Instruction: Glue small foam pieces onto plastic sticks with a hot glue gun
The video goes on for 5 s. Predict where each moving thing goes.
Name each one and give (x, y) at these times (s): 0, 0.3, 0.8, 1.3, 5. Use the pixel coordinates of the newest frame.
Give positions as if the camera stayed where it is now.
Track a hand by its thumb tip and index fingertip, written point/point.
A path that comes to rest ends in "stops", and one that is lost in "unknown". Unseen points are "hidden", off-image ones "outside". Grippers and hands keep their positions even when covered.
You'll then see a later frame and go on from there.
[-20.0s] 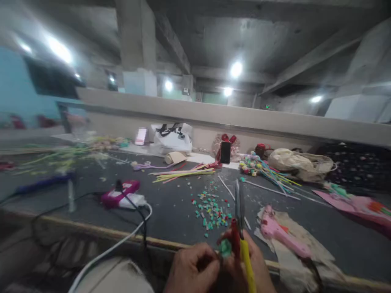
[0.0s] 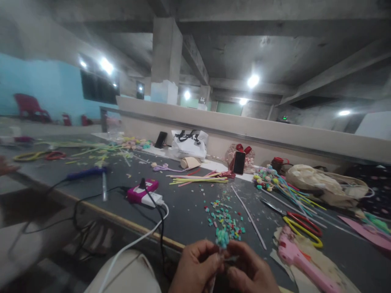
plastic stick with green foam flower head: (222, 242) (232, 255) (238, 266) (233, 258) (223, 245)
left hand: (225, 254)/(223, 263) (225, 271)/(231, 275) (228, 281)/(234, 287) (229, 273)/(231, 280) (225, 261)/(223, 267)

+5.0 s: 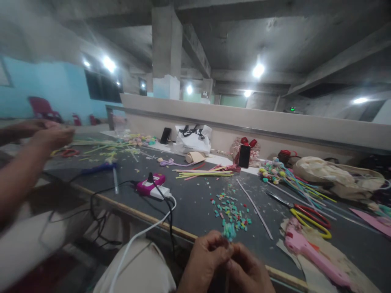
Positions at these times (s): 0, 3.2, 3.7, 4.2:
plastic stick with green foam flower head: (230, 234) hidden hidden (257, 244)

